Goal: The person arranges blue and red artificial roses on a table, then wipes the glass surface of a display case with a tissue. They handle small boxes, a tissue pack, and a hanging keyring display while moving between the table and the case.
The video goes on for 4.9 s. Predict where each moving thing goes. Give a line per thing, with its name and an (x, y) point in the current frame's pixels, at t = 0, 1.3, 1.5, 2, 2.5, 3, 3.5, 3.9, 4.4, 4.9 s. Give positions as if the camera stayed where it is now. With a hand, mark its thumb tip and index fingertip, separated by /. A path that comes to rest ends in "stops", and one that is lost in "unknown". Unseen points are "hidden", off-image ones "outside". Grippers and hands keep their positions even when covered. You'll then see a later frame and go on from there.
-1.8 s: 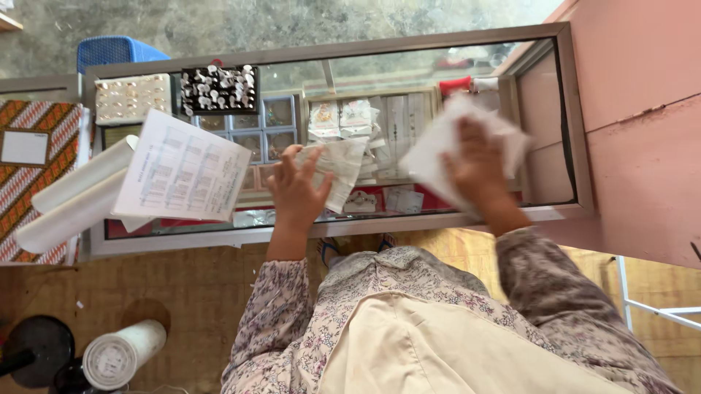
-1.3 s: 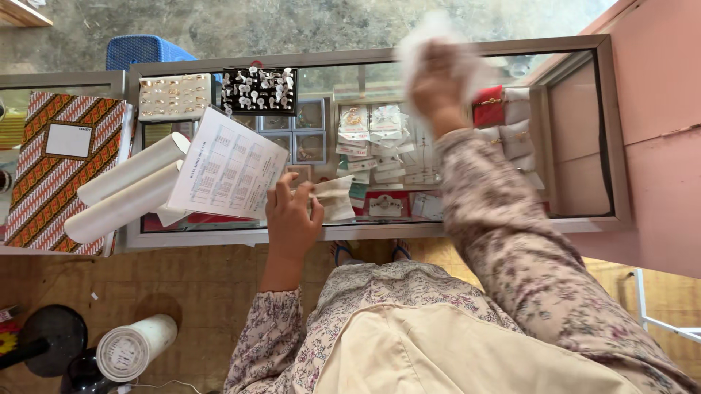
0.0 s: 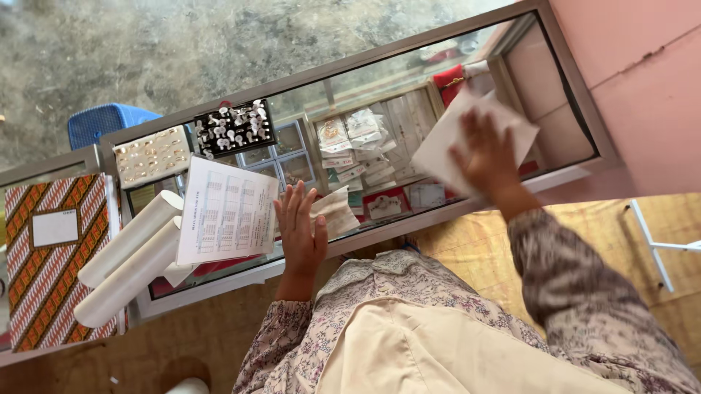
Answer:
white tissue sheet: (471, 140) (503, 27) (480, 38) (418, 153) (514, 71) (401, 52) (332, 108) (420, 172) (368, 111) (502, 24)
left hand: (319, 214)/(314, 191) (407, 182)/(388, 155) (408, 180)/(387, 152) (405, 182)/(386, 154) (407, 182)/(388, 154) (407, 181)/(387, 152) (402, 183)/(371, 157) stops
right hand: (450, 148)/(463, 111) (495, 21)/outside (464, 28)/(485, 5) (409, 179)/(398, 141) (498, 79)/(520, 44) (393, 50)/(408, 24) (326, 131)/(308, 104) (405, 207)/(384, 176) (361, 127)/(353, 94) (491, 17)/outside

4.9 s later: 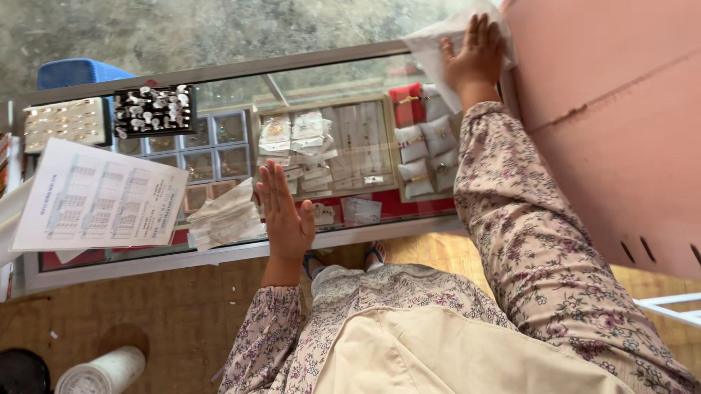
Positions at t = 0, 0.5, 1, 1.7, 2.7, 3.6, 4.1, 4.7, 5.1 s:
white tissue sheet: (458, 49) (475, 118) (434, 172) (299, 214) (388, 65) (345, 188) (378, 126) outside outside
left hand: (306, 199)/(277, 168) (305, 200)/(279, 167) (285, 219)/(265, 181) (209, 276)/(184, 239) (232, 262)/(197, 232) (258, 262)/(222, 236) (229, 295)/(185, 274) outside outside
right hand: (445, 39)/(475, 15) (469, 120)/(496, 88) (416, 175)/(447, 146) (283, 227)/(296, 189) (366, 68)/(389, 33) (342, 199)/(334, 166) (362, 111)/(357, 101) outside outside

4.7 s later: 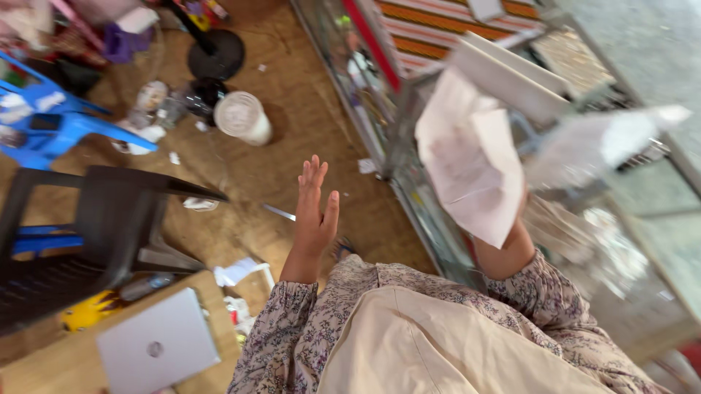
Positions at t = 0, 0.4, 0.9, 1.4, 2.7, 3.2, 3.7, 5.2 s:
white tissue sheet: (471, 159) (326, 83) outside outside outside outside outside hidden
hanging keyring display stand: hidden hidden outside outside outside outside outside (245, 81)
left hand: (334, 193)/(326, 164) (246, 99)/(245, 79) outside outside outside outside outside (210, 98)/(219, 96)
right hand: (499, 133)/(470, 112) (341, 55)/(316, 50) outside outside outside outside outside (258, 89)/(252, 88)

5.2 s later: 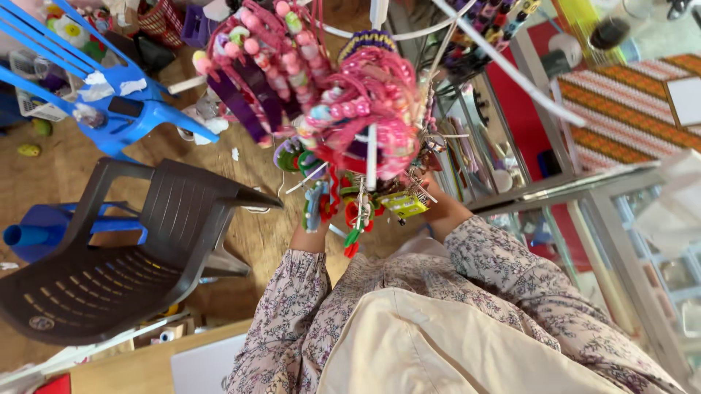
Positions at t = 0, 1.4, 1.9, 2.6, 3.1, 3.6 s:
hanging keyring display stand: (367, 137) (670, 377) outside outside outside outside
left hand: (338, 160)/(345, 157) (558, 353)/(562, 359) outside outside outside outside
right hand: (393, 160)/(382, 153) outside outside outside outside outside

